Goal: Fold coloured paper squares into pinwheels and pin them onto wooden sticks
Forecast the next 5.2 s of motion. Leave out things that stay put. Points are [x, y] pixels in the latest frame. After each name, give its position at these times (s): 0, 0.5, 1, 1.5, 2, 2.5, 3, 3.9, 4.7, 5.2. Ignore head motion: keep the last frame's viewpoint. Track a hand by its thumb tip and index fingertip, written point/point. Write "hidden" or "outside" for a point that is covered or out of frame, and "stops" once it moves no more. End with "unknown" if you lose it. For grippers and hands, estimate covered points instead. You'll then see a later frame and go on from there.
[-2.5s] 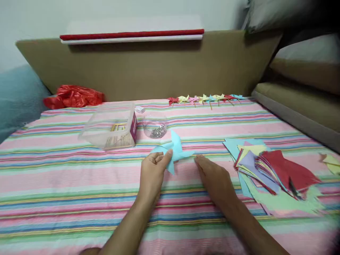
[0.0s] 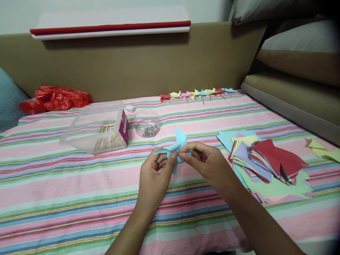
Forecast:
light blue paper pinwheel: [178, 147] [180, 146] [180, 153] [190, 147] [207, 134] [213, 131] [218, 139] [212, 162] [204, 159] [212, 161]
thin wooden stick: hidden hidden hidden hidden hidden hidden [160, 124] [181, 145] [191, 151] [196, 151]
left hand: [178, 153]/[175, 159] [178, 154]/[176, 157] [177, 157]/[178, 157] [163, 153]/[165, 152] [107, 128]/[102, 129] [110, 123]/[103, 127] [169, 136]/[167, 142] [179, 157]/[184, 160] [184, 161]/[190, 158] [181, 163]/[196, 157]
right hand: [180, 153]/[180, 154] [180, 152]/[186, 139] [181, 154]/[192, 162] [189, 147]/[189, 149] [206, 135]/[200, 133] [213, 129]/[207, 129] [218, 137]/[209, 138] [226, 153]/[222, 154] [215, 153]/[210, 153] [217, 153]/[214, 153]

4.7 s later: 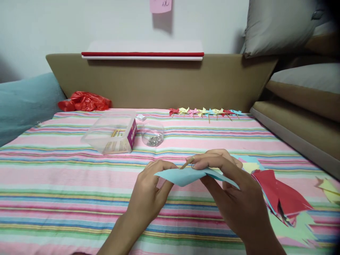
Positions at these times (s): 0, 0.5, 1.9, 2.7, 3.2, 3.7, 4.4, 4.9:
light blue paper pinwheel: [190, 176] [196, 179] [199, 190] [198, 189] [198, 194] [198, 195] [197, 194] [194, 191]
thin wooden stick: [183, 166] [186, 168] [188, 174] [190, 173] [188, 177] [188, 177] [188, 175] [186, 174]
left hand: [176, 174]/[181, 173] [172, 176]/[185, 173] [173, 180]/[184, 180] [176, 182]/[186, 180] [170, 181]/[182, 183] [167, 180]/[181, 181] [167, 181]/[181, 180] [166, 180]/[179, 179]
right hand: [201, 173]/[194, 172] [201, 173]/[197, 173] [204, 180]/[200, 181] [203, 177]/[201, 181] [203, 182]/[199, 185] [203, 180]/[199, 186] [199, 178]/[197, 184] [195, 178]/[194, 181]

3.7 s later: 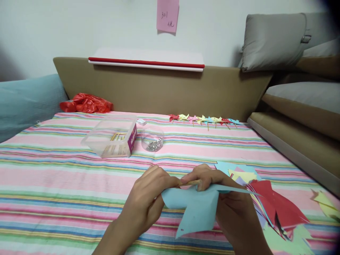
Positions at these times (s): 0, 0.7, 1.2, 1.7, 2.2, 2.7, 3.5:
light blue paper pinwheel: [198, 203] [197, 202] [194, 200] [192, 196] [190, 184] [193, 199] [195, 190]
thin wooden stick: [188, 184] [188, 183] [186, 181] [184, 179] [183, 175] [185, 184] [189, 182]
left hand: [167, 187]/[181, 188] [167, 188]/[181, 188] [166, 187]/[179, 186] [165, 185]/[180, 183] [164, 183]/[179, 179] [164, 186]/[178, 181] [169, 188]/[183, 185]
right hand: [203, 188]/[200, 194] [199, 186]/[197, 192] [196, 186]/[195, 189] [196, 185]/[194, 188] [191, 181]/[192, 182] [190, 193]/[200, 189] [193, 183]/[202, 164]

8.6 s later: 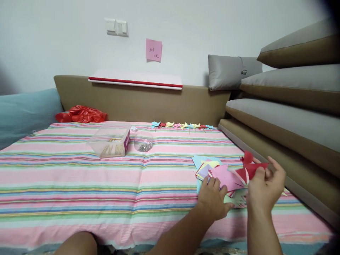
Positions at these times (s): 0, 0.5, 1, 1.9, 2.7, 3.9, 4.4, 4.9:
red paper square with slits: [250, 170] [173, 158] [154, 157] [158, 162] [158, 151] [150, 157] stops
left hand: [237, 205]/[226, 186] [173, 156]/[177, 152] [157, 160]/[158, 160] [153, 161]/[154, 161] [158, 166]/[161, 158] [157, 161]/[159, 164] [160, 162]/[167, 167] [161, 162]/[166, 165]
right hand: [258, 168]/[268, 157] [190, 152]/[197, 142] [171, 153]/[175, 146] [169, 160]/[170, 151] [159, 159]/[160, 157] [160, 166]/[156, 166] [163, 164]/[166, 162] [162, 162]/[165, 162]

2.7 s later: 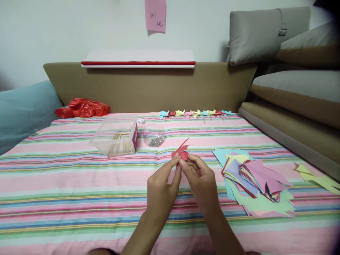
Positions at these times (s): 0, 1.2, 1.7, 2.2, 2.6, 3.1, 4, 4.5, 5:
red paper square with slits: [182, 152] [171, 160] [174, 161] [175, 160] [176, 160] [185, 176] [183, 160] stops
left hand: [180, 168]/[182, 158] [178, 163]/[180, 166] [183, 165]/[191, 169] [184, 165]/[191, 168] [182, 164]/[185, 174] [187, 182]/[187, 196] [185, 164]/[180, 160] [184, 164]/[177, 161] [185, 165]/[173, 156]
right hand: [181, 161]/[180, 156] [183, 170]/[178, 170] [186, 165]/[189, 163] [184, 163]/[188, 162] [185, 162]/[192, 156] [187, 179]/[183, 176] [186, 161]/[181, 159] [189, 160]/[186, 161] [186, 161]/[184, 161]

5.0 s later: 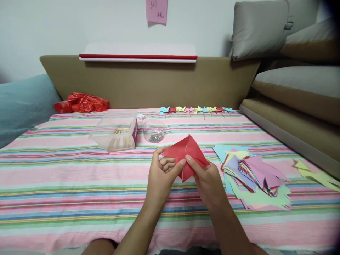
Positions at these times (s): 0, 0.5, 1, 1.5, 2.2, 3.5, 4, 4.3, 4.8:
red paper square with slits: [185, 157] [186, 156] [186, 157] [172, 152] [177, 153] [190, 165] [193, 152] [183, 154] [165, 152]
left hand: [186, 160]/[173, 150] [181, 154]/[183, 163] [184, 158]/[181, 162] [171, 151]/[170, 157] [178, 154]/[172, 164] [187, 166]/[178, 148] [188, 161]/[178, 151] [181, 157]/[178, 161] [165, 149]/[162, 155]
right hand: [187, 156]/[184, 156] [187, 155]/[185, 155] [187, 156]/[184, 156] [193, 161]/[195, 146] [186, 160]/[185, 162] [191, 164]/[185, 160] [192, 152]/[188, 155] [183, 156]/[179, 156] [179, 166]/[179, 156]

